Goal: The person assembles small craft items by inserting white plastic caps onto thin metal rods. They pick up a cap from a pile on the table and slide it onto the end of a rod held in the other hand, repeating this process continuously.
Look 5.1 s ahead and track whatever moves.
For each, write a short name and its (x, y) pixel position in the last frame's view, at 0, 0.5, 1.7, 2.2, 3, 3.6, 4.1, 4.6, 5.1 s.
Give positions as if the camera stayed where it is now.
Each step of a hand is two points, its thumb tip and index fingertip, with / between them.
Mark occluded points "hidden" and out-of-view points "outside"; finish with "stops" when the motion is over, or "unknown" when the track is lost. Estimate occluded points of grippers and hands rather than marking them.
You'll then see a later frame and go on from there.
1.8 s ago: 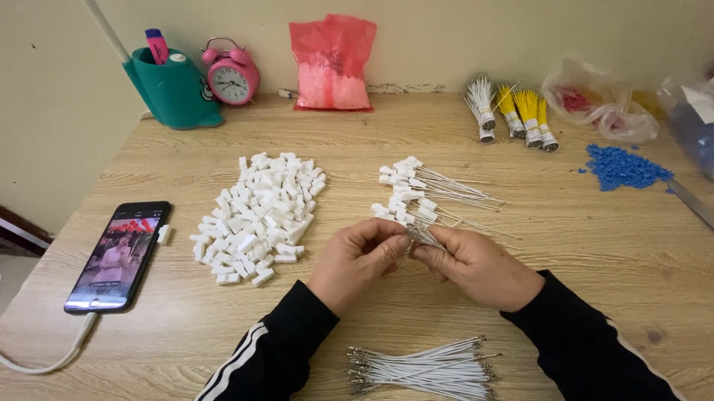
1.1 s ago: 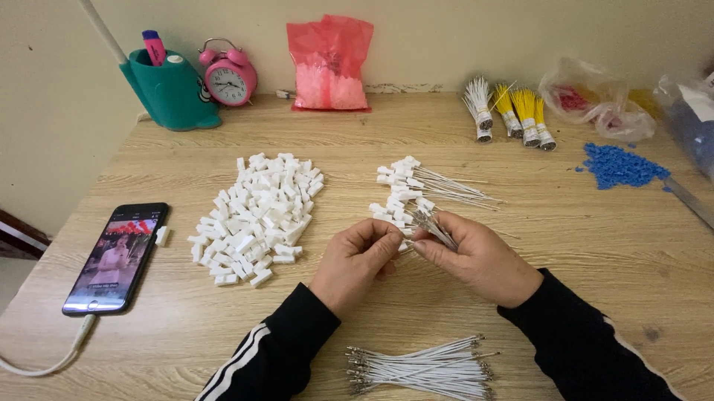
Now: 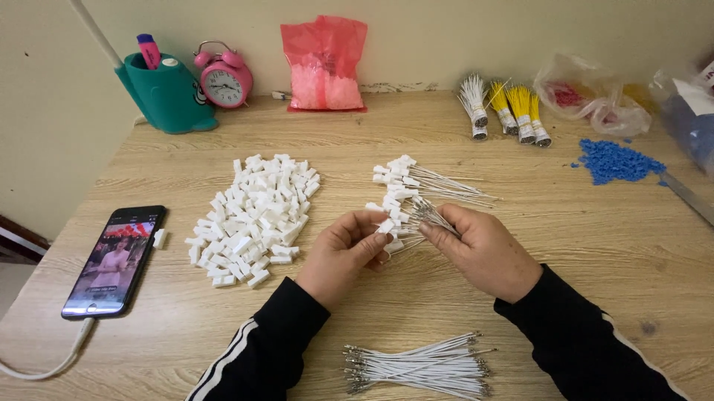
bundle of thin white metal-tipped wires: (435, 218) (436, 219) (422, 233) (429, 215) (420, 231) (435, 227) stops
white plastic cap: (386, 226) (386, 229) (398, 235) hidden hidden hidden hidden hidden hidden
left hand: (386, 236)/(387, 218) (381, 232)/(388, 220) (391, 238)/(395, 226) (297, 234)/(290, 227) (398, 241)/(402, 235) (386, 237)/(392, 220) (375, 226)/(384, 215) stops
right hand: (424, 221)/(419, 232) (428, 230)/(433, 238) (417, 244)/(413, 236) (423, 220)/(421, 223) (412, 239)/(413, 251) (417, 237)/(417, 237) (416, 239)/(419, 239) (420, 239)/(423, 239) (420, 236)/(425, 237)

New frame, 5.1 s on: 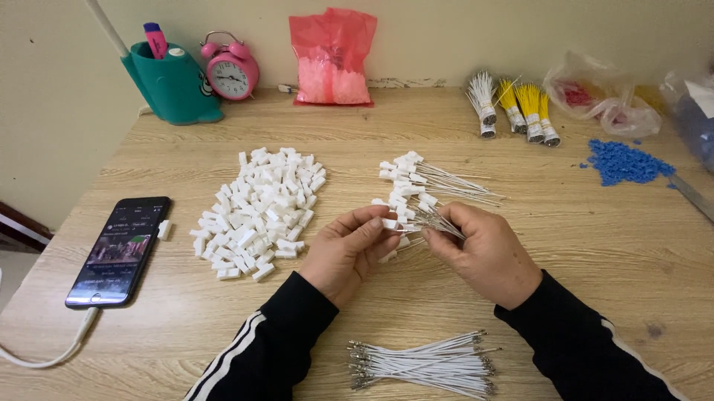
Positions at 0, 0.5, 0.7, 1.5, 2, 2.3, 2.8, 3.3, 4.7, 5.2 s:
bundle of thin white metal-tipped wires: (440, 223) (436, 227) (436, 228) (429, 237) (427, 235) (432, 219) (454, 197) (439, 218) stops
white plastic cap: (389, 224) (394, 228) (396, 229) (400, 235) hidden hidden hidden hidden hidden hidden
left hand: (381, 222)/(386, 212) (385, 227)/(388, 216) (388, 229)/(389, 218) (393, 236)/(394, 226) (383, 226)/(384, 207) (313, 226)/(306, 225) (312, 229)/(314, 229) (395, 236)/(399, 223) (384, 223)/(392, 209) (390, 230)/(393, 210)
right hand: (427, 233)/(431, 234) (426, 237)/(428, 233) (427, 238)/(429, 227) (417, 247)/(421, 235) (419, 245)/(413, 233) (426, 226)/(422, 220) (449, 207)/(445, 205) (431, 222)/(434, 239) (430, 224)/(429, 231) (427, 231)/(429, 235)

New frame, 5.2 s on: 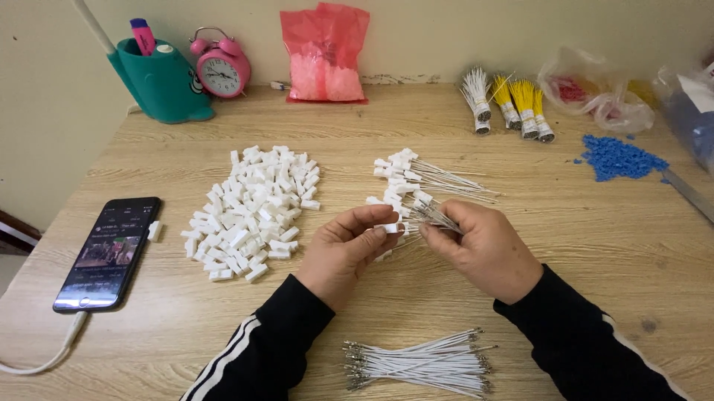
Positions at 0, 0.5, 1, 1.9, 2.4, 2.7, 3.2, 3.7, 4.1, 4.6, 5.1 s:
bundle of thin white metal-tipped wires: (438, 217) (432, 231) (426, 234) (441, 206) (424, 225) (443, 223) (453, 215) (458, 215) (453, 222) (440, 223) (438, 230)
white plastic cap: (388, 228) (394, 233) (397, 233) (367, 245) hidden hidden hidden hidden hidden hidden hidden
white plastic cap: hidden hidden hidden hidden hidden hidden (400, 222) (394, 215) (392, 220) (385, 225) (388, 229)
left hand: (385, 230)/(389, 209) (387, 233)/(392, 215) (390, 233)/(393, 219) (331, 214)/(328, 207) (400, 223)/(406, 221) (402, 225)/(409, 231) (396, 221)/(402, 210) (385, 211)/(392, 197) (380, 218)/(387, 208) (376, 220)/(381, 213) (377, 223)/(382, 218)
right hand: (423, 231)/(425, 235) (422, 238)/(421, 232) (411, 242)/(412, 227) (425, 210)/(419, 212) (413, 228)/(414, 239) (426, 239)/(423, 218) (435, 218)/(431, 211) (436, 217)/(434, 211) (434, 227)/(446, 235) (424, 233)/(429, 232) (424, 240)/(426, 235)

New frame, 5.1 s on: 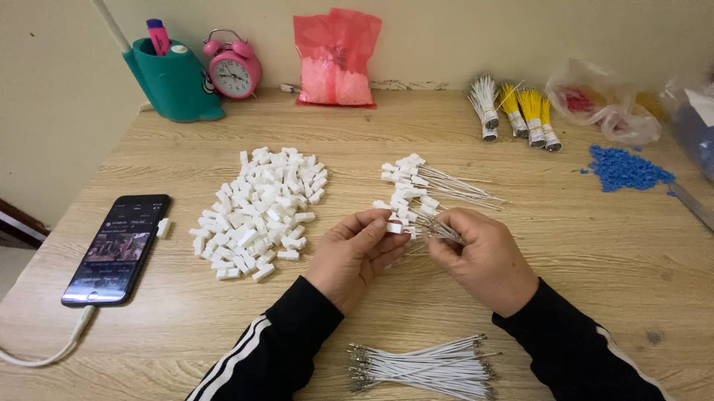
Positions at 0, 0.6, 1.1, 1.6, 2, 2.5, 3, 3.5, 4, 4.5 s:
bundle of thin white metal-tipped wires: (443, 229) (438, 237) (433, 237) (430, 231) (434, 223) (453, 200) (429, 227) (444, 221) stops
left hand: (384, 221)/(388, 216) (390, 225)/(394, 220) (393, 227)/(394, 221) (374, 212)/(377, 197) (302, 221)/(303, 220) (352, 205)/(357, 191) (410, 229)/(411, 228) (392, 222)/(397, 226) (385, 216)/(390, 211) (383, 219)/(382, 207)
right hand: (429, 239)/(431, 234) (423, 245)/(424, 233) (419, 250)/(420, 235) (421, 240)/(418, 232) (428, 222)/(422, 222) (446, 213)/(443, 212) (418, 235)/(417, 243) (424, 222)/(420, 229) (422, 234)/(423, 231) (424, 232)/(433, 234)

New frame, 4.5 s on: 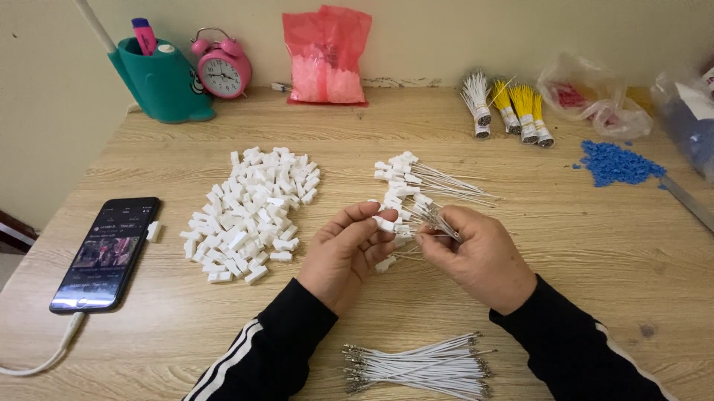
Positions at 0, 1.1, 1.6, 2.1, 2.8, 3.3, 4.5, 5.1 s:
bundle of thin white metal-tipped wires: (440, 223) (433, 232) (430, 231) (436, 219) (461, 210) (439, 231) (441, 218) (440, 218)
white plastic cap: (384, 224) (395, 230) (397, 228) hidden hidden hidden hidden hidden
left hand: (377, 221)/(377, 209) (390, 232)/(394, 218) (396, 228)/(400, 214) (329, 213)/(326, 201) (351, 210)/(357, 205) (412, 240)/(412, 237) (383, 236)/(394, 219) (380, 231)/(388, 217)
right hand: (420, 235)/(428, 236) (419, 241)/(426, 242) (421, 240)/(421, 234) (434, 233)/(421, 214) (447, 212)/(454, 217) (417, 243)/(414, 231) (430, 230)/(429, 230) (432, 228)/(433, 235)

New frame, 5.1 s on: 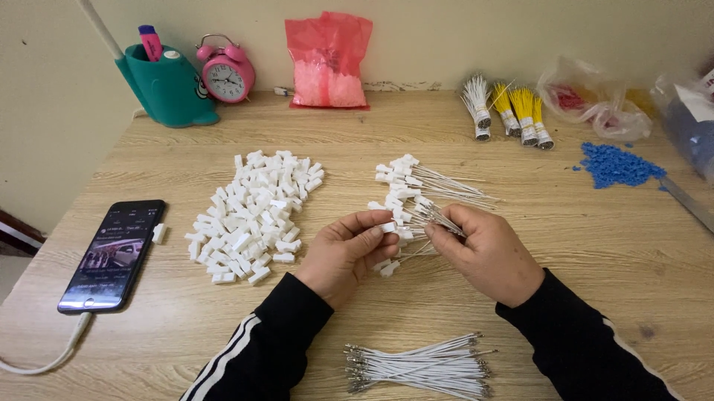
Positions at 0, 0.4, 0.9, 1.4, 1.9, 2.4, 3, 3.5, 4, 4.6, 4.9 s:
bundle of thin white metal-tipped wires: (441, 219) (436, 226) (435, 227) (440, 229) (437, 228) (432, 219) (440, 212) (420, 236) (423, 234) (426, 230) (430, 220)
white plastic cap: (388, 227) (394, 232) (399, 234) (408, 238) (409, 238) hidden hidden hidden hidden hidden hidden
left hand: (382, 232)/(390, 218) (388, 236)/(395, 224) (393, 238)/(398, 226) (400, 239)/(407, 230) (401, 238)/(407, 229) (306, 251)/(304, 230) (336, 210)/(333, 203) (398, 236)/(400, 232) (399, 235)/(401, 237) (402, 237)/(401, 238) (395, 234)/(393, 243)
right hand: (433, 229)/(434, 236) (425, 235)/(433, 242) (422, 237)/(429, 239) (428, 239)/(446, 253) (423, 239)/(428, 245) (428, 226)/(443, 246) (435, 219)/(429, 225) (417, 242)/(413, 250) (417, 236)/(411, 249) (416, 231)/(407, 246) (416, 224)/(409, 244)

